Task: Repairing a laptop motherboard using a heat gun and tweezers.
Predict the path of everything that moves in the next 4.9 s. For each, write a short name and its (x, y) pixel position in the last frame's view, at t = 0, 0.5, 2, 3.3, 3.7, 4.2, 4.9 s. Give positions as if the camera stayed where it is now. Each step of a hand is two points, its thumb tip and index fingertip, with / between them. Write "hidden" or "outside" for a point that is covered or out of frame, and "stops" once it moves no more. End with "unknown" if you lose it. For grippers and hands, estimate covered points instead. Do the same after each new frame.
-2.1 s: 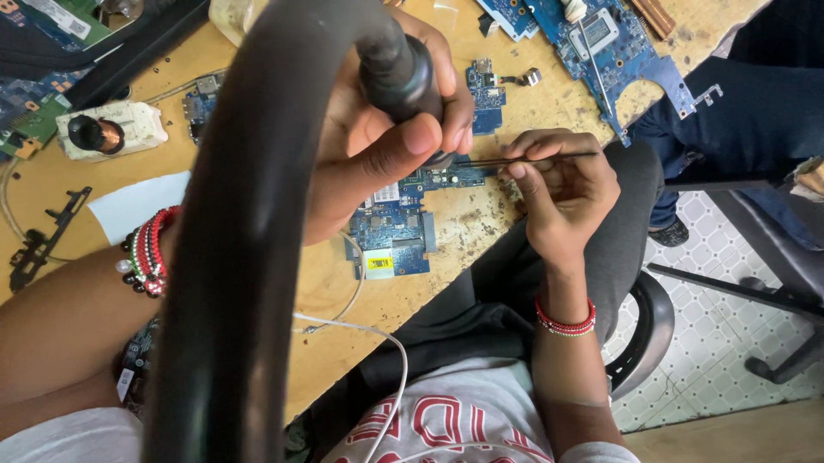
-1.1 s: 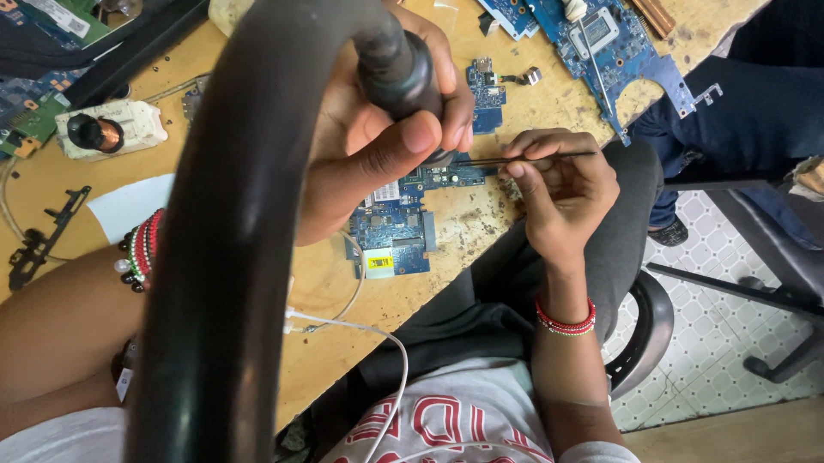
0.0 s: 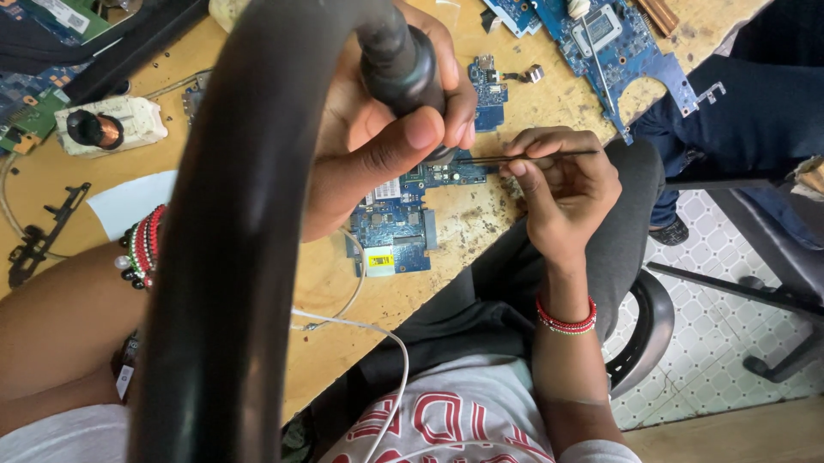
left hand: (431, 131)/(449, 81) (432, 130)/(446, 103) (426, 127)/(442, 86) (425, 129)/(441, 102) (421, 132)/(441, 95) (420, 133)/(439, 100) (418, 127)/(434, 108)

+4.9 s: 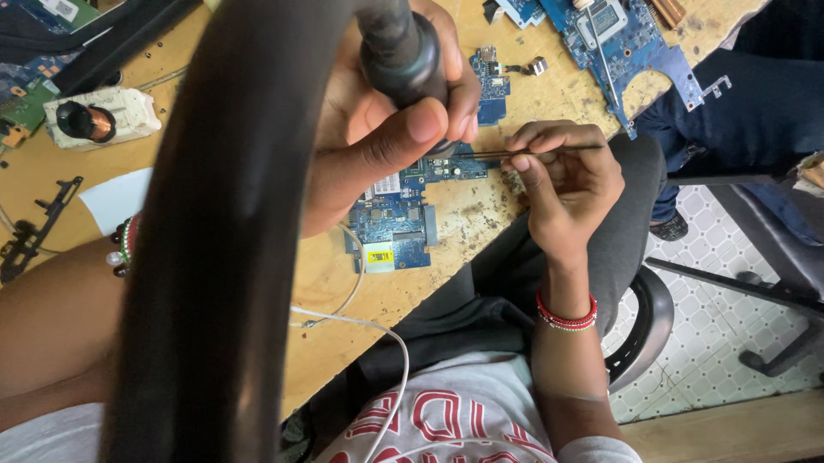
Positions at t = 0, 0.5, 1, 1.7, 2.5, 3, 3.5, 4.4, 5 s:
black heat gun with hose: (404, 62) (408, 59) (406, 60) (405, 58) (376, 41) (382, 47) (384, 48) (402, 62) (409, 65)
thin black tweezers: (529, 150) (531, 149) (530, 149) (548, 148) (573, 131) (570, 126) (565, 123) (544, 147) (542, 150)
left hand: (433, 119)/(445, 99) (436, 122)/(456, 77) (434, 118)/(453, 79) (440, 118)/(455, 74) (406, 90)/(433, 34) (413, 95)/(438, 41) (416, 97)/(439, 46) (427, 107)/(450, 63) (440, 119)/(454, 75)
right hand: (518, 152)/(538, 150) (519, 151)/(540, 150) (520, 148)/(539, 149) (535, 146)/(555, 147) (564, 130)/(582, 134) (564, 123)/(582, 128) (560, 121)/(576, 126) (533, 144)/(555, 148) (530, 150)/(550, 151)

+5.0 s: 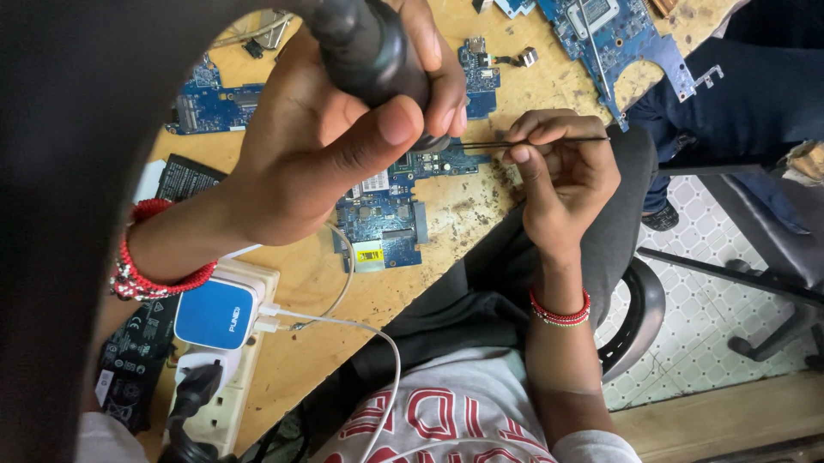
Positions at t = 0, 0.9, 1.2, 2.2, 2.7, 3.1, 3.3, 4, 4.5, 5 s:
black heat gun with hose: (377, 58) (372, 58) (380, 63) (392, 75) (403, 72) (419, 69) (423, 65) (437, 63) (439, 71) (442, 74)
thin black tweezers: (530, 143) (527, 147) (526, 150) (515, 164) (532, 181) (529, 179) (533, 176) (525, 171) stops
left hand: (411, 117)/(430, 68) (407, 118)/(427, 66) (415, 128)/(438, 79) (423, 146)/(443, 94) (438, 137)/(454, 91) (454, 135)/(468, 88) (458, 130)/(477, 83) (462, 107)/(475, 62) (466, 112)/(478, 67) (472, 118)/(483, 74)
right hand: (518, 143)/(538, 143) (515, 145)/(538, 146) (511, 148)/(535, 149) (507, 164)/(527, 166) (531, 182)/(552, 188) (522, 177)/(541, 183) (526, 177)/(543, 181) (525, 173)/(542, 172) stops

